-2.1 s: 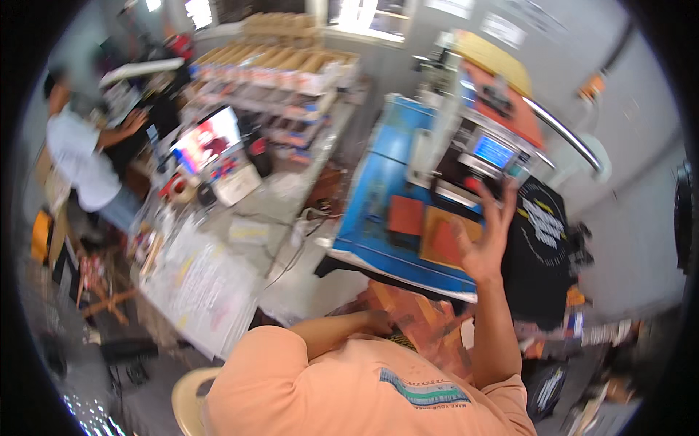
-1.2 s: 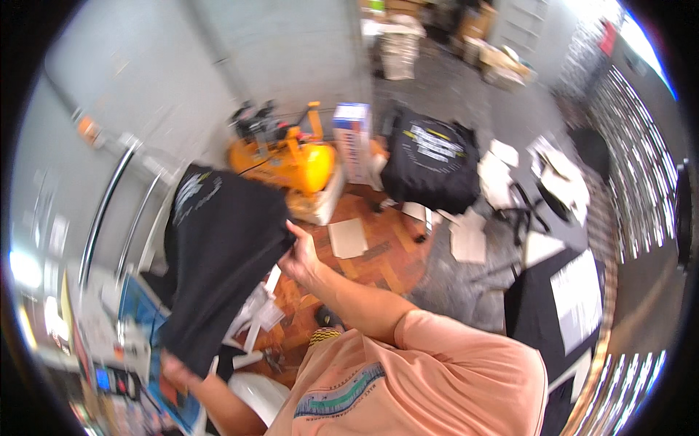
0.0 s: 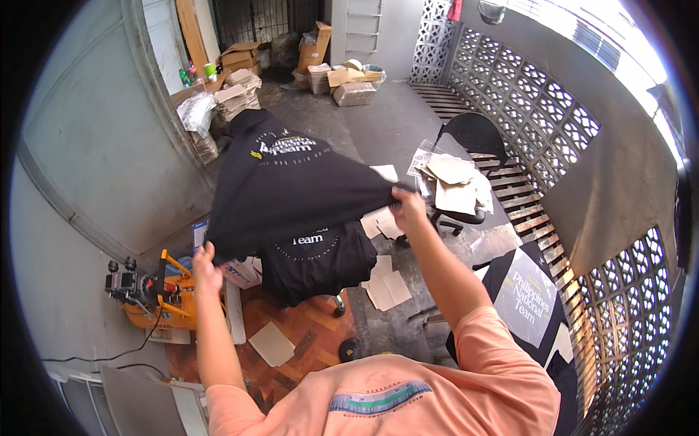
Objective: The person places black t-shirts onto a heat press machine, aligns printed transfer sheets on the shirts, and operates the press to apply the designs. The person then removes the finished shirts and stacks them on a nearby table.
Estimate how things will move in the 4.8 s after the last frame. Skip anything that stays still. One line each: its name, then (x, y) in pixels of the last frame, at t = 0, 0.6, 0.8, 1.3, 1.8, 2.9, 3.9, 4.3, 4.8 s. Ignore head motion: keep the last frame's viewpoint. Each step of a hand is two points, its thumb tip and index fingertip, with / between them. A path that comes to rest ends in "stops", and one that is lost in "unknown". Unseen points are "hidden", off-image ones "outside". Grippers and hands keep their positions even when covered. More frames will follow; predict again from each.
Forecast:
black printed t-shirt: (289, 183) (308, 237) stops
black printed t-shirt: (513, 311) (513, 311) (513, 311) (513, 311) (513, 311) (501, 324) (345, 370) outside outside
large translucent transfer film: (526, 296) (526, 296) (526, 296) (532, 303) (580, 317) (296, 346) outside stops
left hand: (210, 238)/(214, 233) (325, 360)/(324, 362) (395, 336)/(394, 334) (463, 354)/(479, 337) (459, 359)/(474, 343) (272, 387)/(273, 380) outside outside outside
right hand: (397, 190)/(400, 187) (480, 346)/(495, 337) (490, 341)/(494, 334) (513, 312)/(511, 308) (602, 342)/(601, 341) (527, 330)/(535, 327) (359, 347)/(355, 339) outside outside

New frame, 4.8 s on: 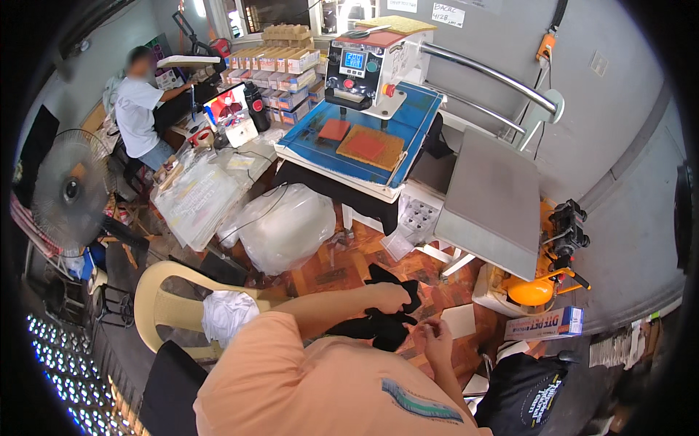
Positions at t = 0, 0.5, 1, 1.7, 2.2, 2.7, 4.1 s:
black printed t-shirt: (380, 316) (401, 315) (412, 339) (417, 318) (421, 262) (454, 281) (473, 266)
left hand: (395, 311)/(397, 307) (355, 328)/(369, 303) (398, 327)/(409, 320) (421, 302)/(424, 295) (344, 210)/(353, 203) (401, 304)/(413, 306) (427, 278)/(434, 251)
right hand: (419, 329)/(424, 319) (457, 302)/(459, 292) (429, 338)/(433, 327) (457, 352)/(457, 337) (527, 262)/(535, 250) (533, 216)/(533, 208) (532, 241)/(523, 234)

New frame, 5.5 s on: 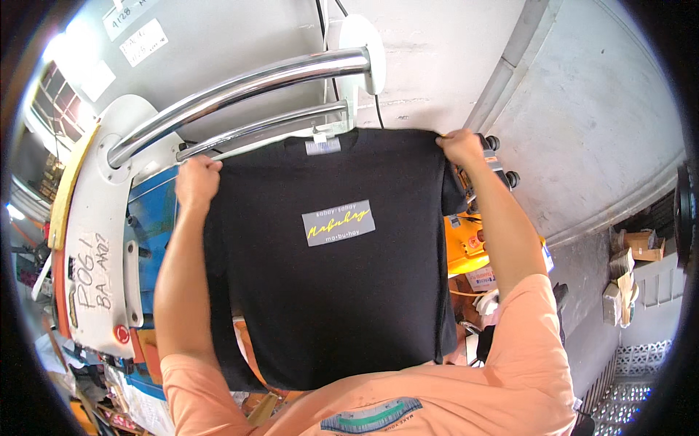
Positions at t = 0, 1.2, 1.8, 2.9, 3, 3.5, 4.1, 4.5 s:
black printed t-shirt: (333, 256) (344, 269) stops
small translucent transfer film: (339, 222) (423, 333) (430, 384) outside (310, 428) hidden hidden hidden
sliding heat press head with blue plate: (137, 251) (137, 251) (149, 280) (189, 393) (191, 394) (272, 288) (291, 275) (311, 288)
left hand: (215, 164)/(208, 166) (293, 362)/(286, 351) (131, 344)/(120, 340) outside (290, 432)/(292, 426) (228, 389)/(234, 390) (241, 386)/(245, 386) (161, 366)/(173, 356)
right hand: (437, 141)/(446, 141) (401, 314)/(402, 308) (377, 372)/(379, 348) outside (283, 435)/(279, 429) (340, 297)/(442, 268) (401, 282)/(475, 259) (409, 286)/(487, 263)

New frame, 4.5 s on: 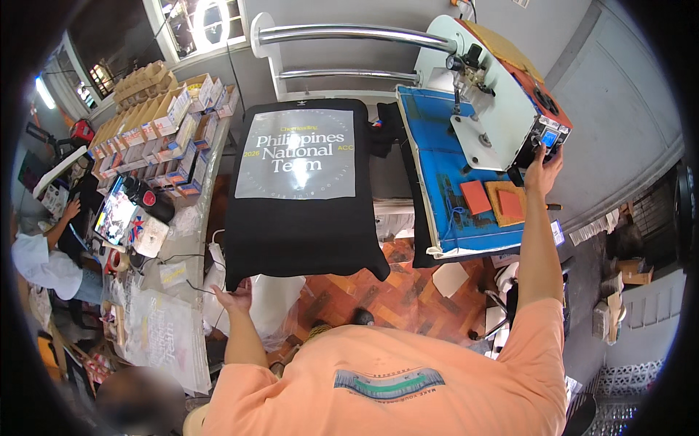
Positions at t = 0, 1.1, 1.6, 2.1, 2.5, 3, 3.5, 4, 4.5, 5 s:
black t-shirt with transfer sheet: (303, 187) (354, 182) hidden outside stops
left hand: (212, 282)/(230, 271) (184, 76)/(175, 65) (629, 364)/(625, 370) (505, 406)/(504, 402) (420, 381)/(423, 376) (421, 358)/(423, 352) (408, 389)/(411, 384) (415, 378)/(417, 373) (413, 395)/(414, 391) outside
right hand: (541, 142)/(561, 145) (532, 385)/(530, 362) unknown

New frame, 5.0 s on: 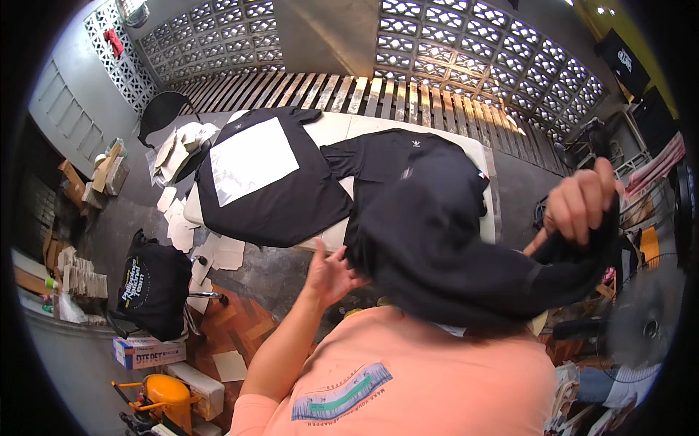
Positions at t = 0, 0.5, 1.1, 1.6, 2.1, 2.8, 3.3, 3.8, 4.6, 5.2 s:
black t-shirt with small logo: (453, 251) (162, 280) outside outside outside outside outside outside hidden outside
left hand: (333, 241)/(359, 247) (218, 292)/(214, 288) outside outside outside outside outside outside outside outside
right hand: (616, 177)/(602, 201) (297, 239)/(288, 228) outside outside outside outside outside outside outside outside

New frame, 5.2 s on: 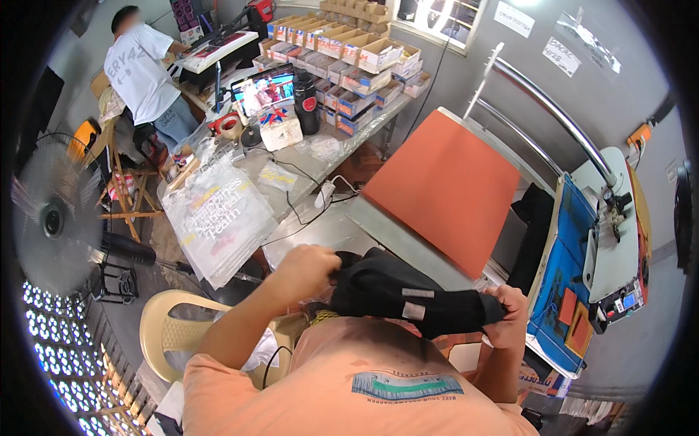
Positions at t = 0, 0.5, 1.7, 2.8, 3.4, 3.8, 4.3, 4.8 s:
black t-shirt with small logo: (404, 296) (426, 262) (410, 129) (467, 161) (454, 183) (493, 113) (455, 188) (459, 193)
left hand: (324, 279)/(334, 266) (342, 204)/(347, 199) (275, 122)/(283, 113) (414, 57)/(412, 55) (429, 96)/(426, 92) (483, 128)/(487, 125) (396, 157)/(396, 155) (453, 156)/(458, 152)
right hand: (470, 318)/(490, 310) (509, 318)/(520, 315) (540, 325)/(541, 309) (580, 182)/(580, 185) (533, 175)/(540, 178) (483, 236)/(497, 230) (476, 286)/(466, 283) (470, 299)/(464, 296)

